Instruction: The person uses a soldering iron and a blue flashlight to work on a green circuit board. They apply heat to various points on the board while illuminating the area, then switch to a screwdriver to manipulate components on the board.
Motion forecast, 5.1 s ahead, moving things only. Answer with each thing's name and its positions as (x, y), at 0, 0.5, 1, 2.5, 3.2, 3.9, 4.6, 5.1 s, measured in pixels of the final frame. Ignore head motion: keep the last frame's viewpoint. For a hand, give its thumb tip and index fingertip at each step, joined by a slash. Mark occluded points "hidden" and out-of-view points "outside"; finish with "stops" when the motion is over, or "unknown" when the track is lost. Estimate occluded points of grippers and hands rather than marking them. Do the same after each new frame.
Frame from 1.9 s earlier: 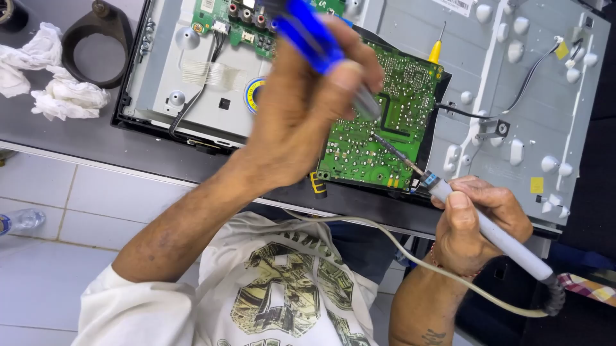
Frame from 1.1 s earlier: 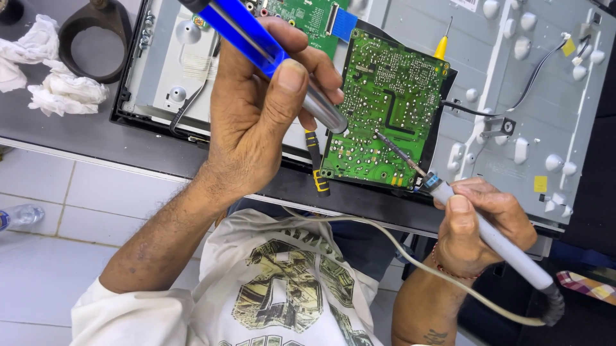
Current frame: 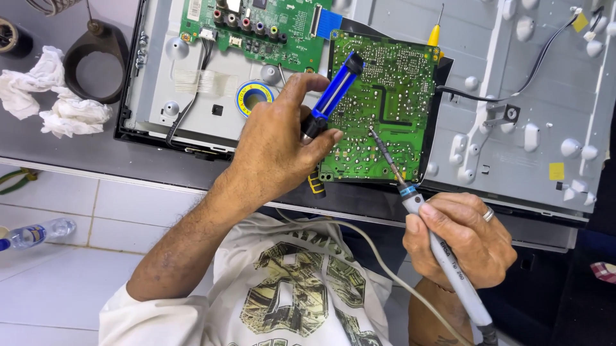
grey soldering iron: (435, 240) (456, 232) (461, 217) (467, 190) (469, 186) (473, 186) (470, 199) (465, 213)
right hand: (413, 210)/(422, 211) (435, 213)/(446, 208) (443, 197)/(451, 198) (462, 178)/(465, 181) (458, 177)/(460, 175) (463, 174)/(465, 172) (457, 186)/(464, 184) (449, 197)/(456, 195)

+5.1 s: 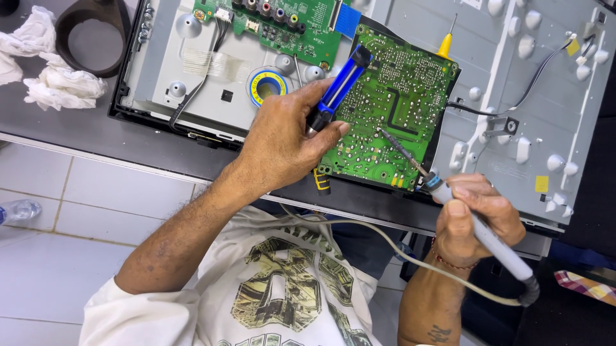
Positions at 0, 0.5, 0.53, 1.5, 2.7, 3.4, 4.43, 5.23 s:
grey soldering iron: (469, 217) (474, 220) (474, 218) (438, 244) (480, 227) (497, 212) (493, 212) (489, 209)
blue and silver desoldering pump: (323, 110) (323, 110) (323, 110) (323, 112) (323, 112) (322, 112) (288, 11) (282, 19)
left hand: (344, 124)/(344, 85) (345, 123)/(342, 84) (345, 123)/(342, 83) (345, 126)/(342, 95) (344, 127)/(344, 90) (345, 127)/(344, 86) outside/(300, 36) outside
right hand: (456, 201)/(460, 200) (463, 204)/(468, 204) (462, 203)/(467, 202) (416, 211)/(426, 214) (449, 196)/(461, 192) (457, 184)/(470, 178) (464, 183)/(476, 181) (463, 183)/(476, 180)

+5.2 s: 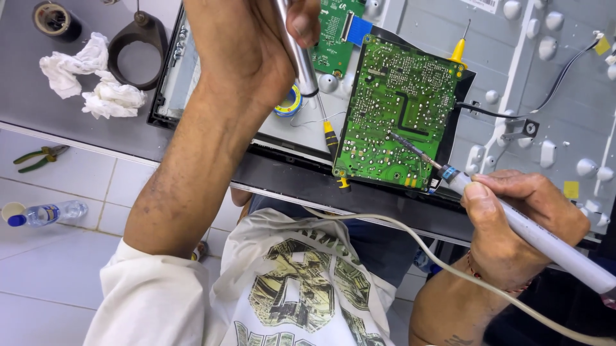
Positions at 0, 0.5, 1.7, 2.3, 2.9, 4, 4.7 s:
blue and silver desoldering pump: (293, 34) hidden outside outside (371, 63) (373, 83) (314, 66)

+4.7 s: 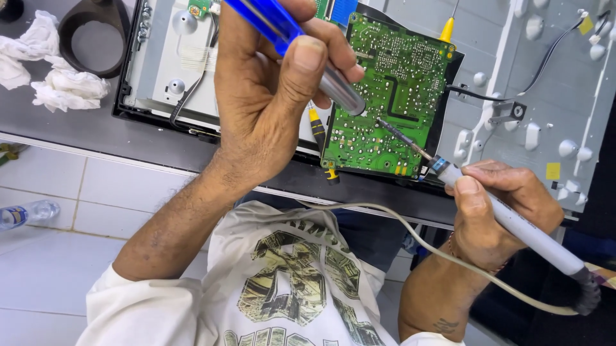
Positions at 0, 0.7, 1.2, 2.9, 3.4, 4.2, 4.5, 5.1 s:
grey soldering iron: (491, 206) (475, 214) (477, 212) (489, 201) (490, 200) (483, 208) (483, 208) (487, 203)
blue and silver desoldering pump: (300, 50) (345, 55) (364, 56) (371, 30) (366, 38) (368, 52) (368, 51) (374, 56)
left hand: (308, 46)/(307, 15) (373, 58)/(358, 19) (387, 54)/(380, 9) outside (387, 45)/(383, 8) (393, 64)/(383, 24) (398, 63)/(384, 26) (405, 76)/(391, 42)
right hand: (466, 179)/(473, 174) (452, 185)/(464, 185) (455, 184)/(465, 184) (465, 177)/(473, 175) (463, 177)/(474, 173) (462, 178)/(469, 180) (458, 182)/(467, 181) (462, 177)/(472, 177)

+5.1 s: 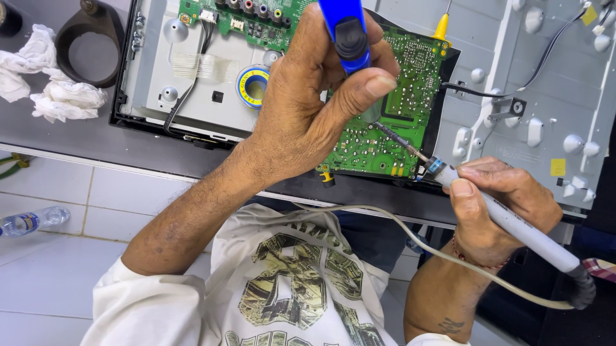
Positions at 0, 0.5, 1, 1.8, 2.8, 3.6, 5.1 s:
grey soldering iron: (485, 203) (486, 203) (510, 226) (474, 211) (481, 200) (462, 209) (468, 218)
blue and silver desoldering pump: (354, 60) (355, 68) (363, 78) (291, 109) (306, 135) stops
left hand: (385, 79)/(372, 45) (390, 88)/(371, 49) (398, 106)/(381, 53) (320, 113)/(300, 115) (324, 141)/(324, 100) (324, 143)/(328, 98) (326, 141)/(326, 95)
right hand: (459, 177)/(470, 176) (460, 177)/(471, 174) (493, 200)/(505, 201) (455, 187)/(469, 185) (458, 187)/(474, 179) (439, 195)/(455, 191) (430, 196)/(452, 214)

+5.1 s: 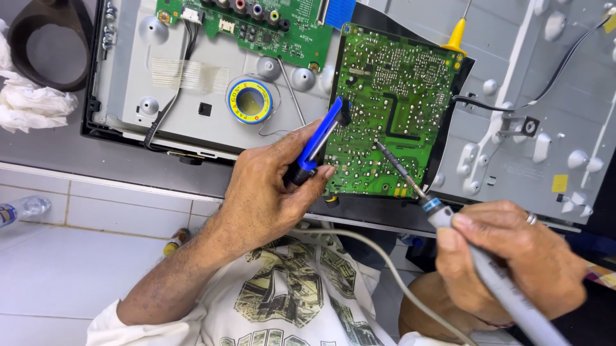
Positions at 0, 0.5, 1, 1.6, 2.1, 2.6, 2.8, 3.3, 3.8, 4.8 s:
grey soldering iron: (476, 258) (531, 192) (448, 272) (411, 285) (492, 248) (490, 227) (489, 217) (498, 228) (478, 278) (506, 302)
blue and silver desoldering pump: (307, 163) (309, 165) (308, 168) (307, 167) (309, 163) (312, 160) (311, 159) (312, 161) (295, 175) (156, 272)
left hand: (330, 168)/(331, 117) (327, 172)/(330, 121) (326, 174)/(329, 123) (324, 174)/(327, 124) (329, 171)/(331, 121) (333, 167)/(334, 120) (333, 169)/(335, 118) (334, 170)/(337, 119) (330, 183)/(322, 137) (212, 274)/(209, 272)
right hand: (438, 231)/(458, 249) (506, 176)/(520, 170) (399, 224)/(419, 228) (393, 243)/(402, 249) (469, 223)/(484, 217) (474, 210)/(482, 211) (475, 203)/(482, 208) (496, 217)/(497, 218) (470, 263)/(488, 260) (502, 291)/(519, 293)

